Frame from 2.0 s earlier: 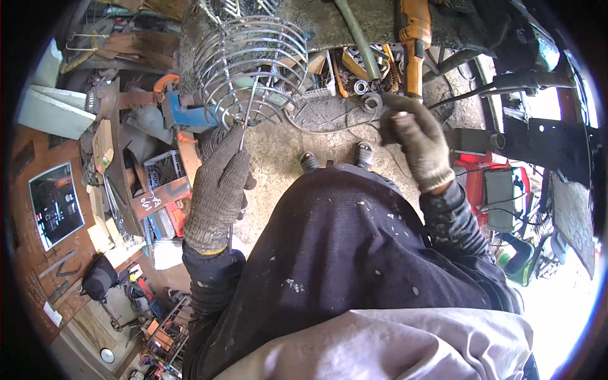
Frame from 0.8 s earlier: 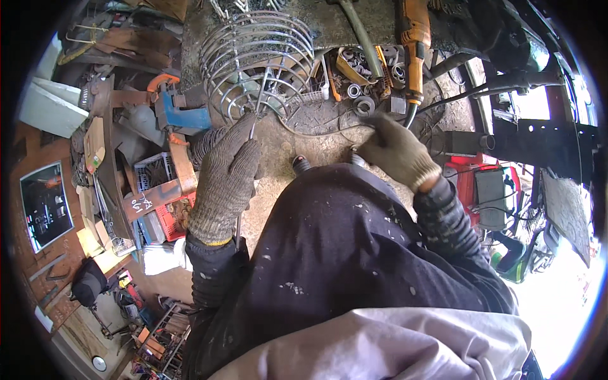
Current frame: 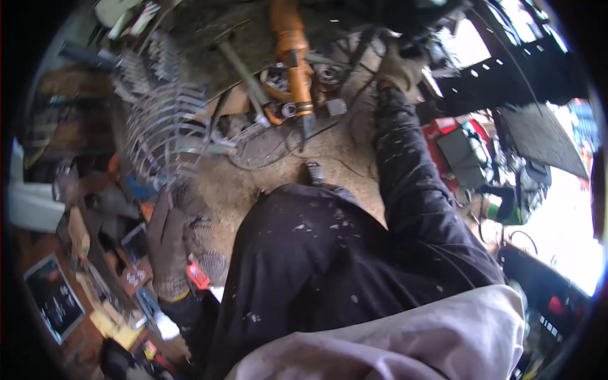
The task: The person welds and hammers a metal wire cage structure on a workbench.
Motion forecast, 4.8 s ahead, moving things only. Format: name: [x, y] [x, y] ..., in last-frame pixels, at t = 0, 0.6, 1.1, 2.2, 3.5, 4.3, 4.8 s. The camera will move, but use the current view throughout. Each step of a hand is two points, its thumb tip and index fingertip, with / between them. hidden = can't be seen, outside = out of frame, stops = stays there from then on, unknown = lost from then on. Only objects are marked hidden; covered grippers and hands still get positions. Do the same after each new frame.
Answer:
thin metal rod: [174, 196] [175, 196] [174, 178] [176, 183] [169, 208] stops
welding electrode holder: [413, 46] [489, 61] [543, 114] [358, 88] [349, 95] [355, 93] [451, 55]
left hand: [175, 212]/[172, 193] [181, 212]/[174, 189] [182, 204]/[178, 183] [186, 208]/[176, 189] [177, 220]/[170, 200] stops
right hand: [389, 36]/[419, 49] [479, 48]/[482, 45] [503, 112]/[509, 96] [367, 88]/[343, 88] [360, 100]/[337, 99] [362, 102]/[337, 96] [425, 73]/[412, 35]

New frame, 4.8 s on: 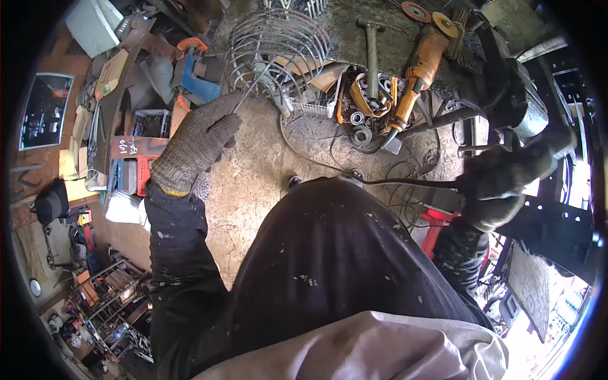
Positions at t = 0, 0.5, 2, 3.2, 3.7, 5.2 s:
thin metal rod: [237, 107] hidden [187, 122] hidden hidden hidden
welding electrode holder: [523, 166] [537, 203] [511, 140] stops
metal hammer: [371, 57] [371, 57] [371, 57] [356, 98] [313, 123] [299, 131]
left hand: [236, 123]/[241, 106] [235, 118]/[246, 95] [190, 136]/[192, 117] [265, 16]/[250, 6] [272, 21]/[250, 5] [271, 24]/[250, 11]
right hand: [499, 165]/[506, 136] [534, 180]/[538, 182] [495, 132]/[516, 139] [340, 105]/[351, 96] [310, 142]/[317, 124] [301, 145]/[309, 125]

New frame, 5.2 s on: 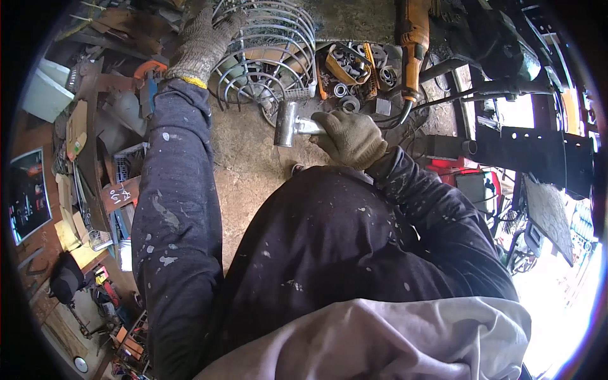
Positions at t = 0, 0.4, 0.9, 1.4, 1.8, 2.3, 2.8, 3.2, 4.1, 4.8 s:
thin metal rod: hidden hidden [213, 16] [224, 124] [233, 119] [244, 113] [253, 118] [252, 119] [258, 113] [257, 115]
welding electrode holder: [511, 87] [511, 87] [511, 87] [511, 87] [511, 87] [511, 87] [511, 87] [511, 87] [518, 89] [555, 135]
metal hammer: [312, 126] [327, 99] [358, 9] [367, 31] stops
left hand: [242, 18]/[211, 11] [242, 18]/[213, 12] [206, 32]/[209, 22] [216, 142]/[218, 116] [224, 119]/[229, 95] [250, 123]/[247, 106] [254, 126]/[253, 103] [252, 132]/[252, 119] [259, 126]/[258, 112] [263, 127]/[257, 114]
right hand: [316, 140]/[317, 117] [326, 116]/[333, 96] [344, 15]/[362, 11] [342, 74]/[350, 52] [341, 96]/[340, 73] [316, 105]/[311, 97] [334, 99]/[326, 88] [503, 93]/[518, 99] [496, 84]/[504, 94] [536, 137]/[536, 128]

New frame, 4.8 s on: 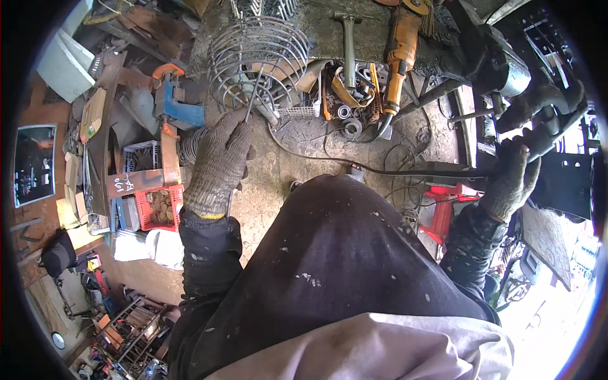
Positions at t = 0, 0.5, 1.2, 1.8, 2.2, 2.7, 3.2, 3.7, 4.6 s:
welding electrode holder: [543, 141] [509, 125] [443, 126] [434, 125] [436, 126] [421, 118] [413, 117] [411, 114] [414, 120]
left hand: [249, 127]/[248, 117] [252, 125]/[252, 116] [247, 131]/[248, 120] [246, 130]/[247, 119] [247, 132]/[247, 122] [247, 131]/[248, 119] [248, 133]/[249, 121] [235, 151]/[231, 140] [249, 129]/[250, 115]
right hand: [522, 145]/[523, 136] [490, 141]/[485, 126] [446, 150]/[433, 141] [437, 143]/[423, 135] [439, 144]/[426, 131] [428, 138]/[415, 123] [408, 139]/[405, 121] [407, 136]/[404, 116] [413, 142]/[408, 123]

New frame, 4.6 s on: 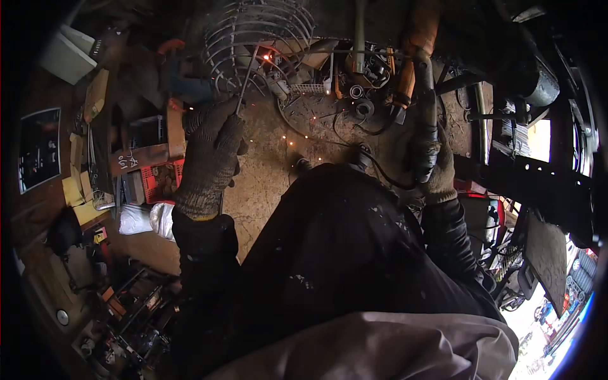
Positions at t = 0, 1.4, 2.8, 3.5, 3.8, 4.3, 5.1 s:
welding electrode holder: [426, 117] [449, 117] [413, 117] [420, 122] [414, 120] [426, 121] [447, 125]
right hand: [422, 139]/[419, 117] [427, 144]/[427, 122] [406, 136]/[411, 116] [403, 143]/[421, 117] [399, 144]/[416, 116] [405, 138]/[415, 111] [416, 145]/[435, 120]

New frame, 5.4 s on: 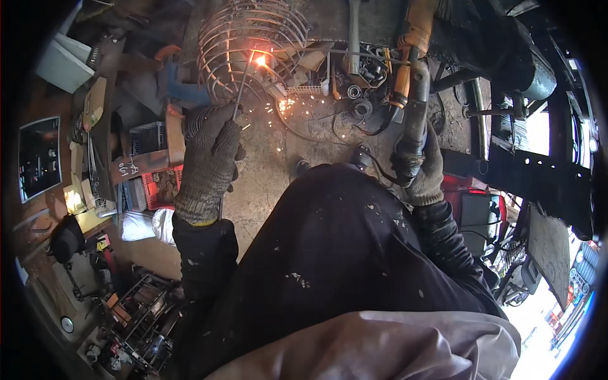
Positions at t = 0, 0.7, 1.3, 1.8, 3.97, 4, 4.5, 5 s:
thin metal rod: [236, 112] [235, 115] [233, 116] [232, 117] [280, 62] [282, 62] [305, 33] [301, 49]
welding electrode holder: [415, 122] [403, 125] [461, 136] [520, 155] [519, 98] stops
left hand: [238, 125]/[238, 111] [236, 130]/[237, 119] [237, 130]/[236, 115] [234, 127]/[238, 112] [276, 107]/[291, 92] [277, 107]/[294, 93] [238, 192]/[237, 188] [233, 180]/[236, 181]
right hand: [397, 146]/[417, 117] [393, 146]/[405, 119] [396, 149]/[408, 116] [489, 176]/[498, 145] [287, 146]/[289, 128] [290, 146]/[291, 128] [321, 86]/[322, 62] [320, 87]/[320, 65]

